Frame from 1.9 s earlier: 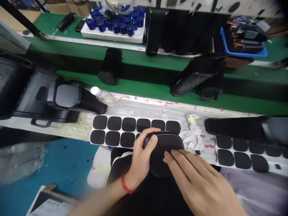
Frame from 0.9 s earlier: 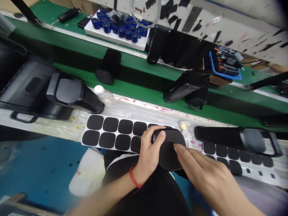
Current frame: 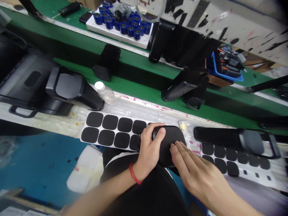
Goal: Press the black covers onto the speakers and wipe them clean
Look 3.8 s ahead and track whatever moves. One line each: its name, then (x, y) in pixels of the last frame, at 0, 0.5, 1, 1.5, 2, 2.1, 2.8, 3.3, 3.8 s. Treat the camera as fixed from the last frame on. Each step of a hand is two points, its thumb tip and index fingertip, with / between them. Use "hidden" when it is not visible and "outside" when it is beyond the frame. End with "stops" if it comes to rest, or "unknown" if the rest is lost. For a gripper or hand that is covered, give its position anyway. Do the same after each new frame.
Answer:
black speaker: (169, 145) (170, 147) (170, 149) (171, 153) (168, 152) (166, 151) (168, 151) (167, 158) (168, 157)
small black square cutout: hidden hidden hidden (171, 156) (192, 150) (188, 155) (193, 157) stops
left hand: (164, 129)/(167, 127) (162, 131)/(166, 129) (164, 132)/(166, 130) (165, 135)/(167, 133) (161, 131)/(160, 131) (161, 131)/(159, 131) (163, 131)/(160, 130) (165, 139)/(166, 136) (167, 157)/(164, 133)
right hand: (186, 155)/(173, 146) (185, 166)/(171, 154) (185, 152)/(175, 153) (178, 155)/(176, 154) (200, 148)/(193, 154) (194, 152)/(190, 157) (172, 156)/(168, 149) (175, 151)/(170, 137) (180, 149)/(171, 136)

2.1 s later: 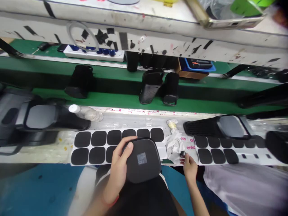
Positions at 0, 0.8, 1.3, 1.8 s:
black speaker: (142, 160) (144, 159) (145, 166) (145, 165)
left hand: (134, 141)/(136, 139) (135, 140)/(137, 138) (139, 148)/(142, 144) (140, 166)/(140, 141)
right hand: (187, 149)/(184, 156) (163, 160)/(159, 153) (152, 157)/(150, 142) (155, 154)/(150, 142)

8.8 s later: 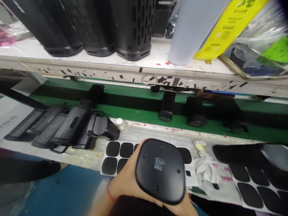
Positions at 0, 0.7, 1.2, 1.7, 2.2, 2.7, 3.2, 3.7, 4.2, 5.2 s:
black speaker: (160, 170) (147, 169) (149, 168) (150, 166) (153, 171) (153, 176) (149, 173) (149, 167) (148, 165) (148, 163)
black cover pad: hidden (168, 173) (168, 172) (186, 180) (172, 192) (154, 179) (154, 178) (155, 173) (155, 172) (155, 169)
left hand: (162, 212)/(148, 140) (150, 185)/(140, 147) (152, 185)/(139, 147) (154, 184)/(141, 145) (156, 199)/(143, 151) outside/(139, 154) outside/(142, 154) (139, 173)/(144, 149) (139, 172)/(142, 148) (138, 167)/(146, 149)
right hand: (154, 189)/(167, 156) (169, 166)/(173, 163) (171, 169)/(175, 165) (195, 174)/(191, 176) (174, 164)/(180, 167) (155, 162)/(167, 167) (157, 160)/(170, 168) (156, 156)/(171, 164) (158, 156)/(172, 165) (158, 153)/(172, 162)

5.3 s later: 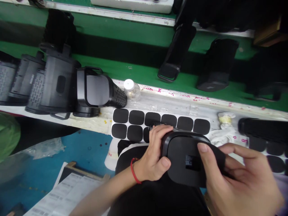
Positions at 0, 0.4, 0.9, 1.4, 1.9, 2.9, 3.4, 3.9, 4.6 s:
black speaker: (185, 157) (185, 157) (186, 156) (186, 156) (185, 156) (187, 157) (193, 162) (183, 160) (186, 163)
black cover pad: (193, 163) (197, 164) (194, 162) (194, 161) (192, 160) (192, 161) (197, 168) (203, 176) (194, 168)
left hand: (172, 165)/(174, 129) (169, 163)/(174, 129) (172, 165)/(174, 129) (175, 166)/(173, 130) (179, 164)/(172, 130) (174, 151)/(176, 128) (193, 208)/(190, 139) (183, 211)/(176, 133) (177, 201)/(179, 136)
right hand: (203, 141)/(218, 151) (201, 142)/(218, 150) (200, 142)/(218, 151) (201, 142)/(220, 151) (199, 142)/(215, 147) (198, 144)/(213, 150) unknown

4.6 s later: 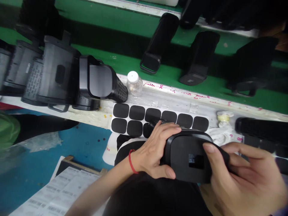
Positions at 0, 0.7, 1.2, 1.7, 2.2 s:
black cover pad: (196, 160) (196, 161) (195, 161) (193, 158) (185, 157)
left hand: (179, 190)/(183, 129) (182, 166)/(184, 131) (183, 159)/(183, 128) (176, 153)/(177, 126) (174, 148)/(177, 125)

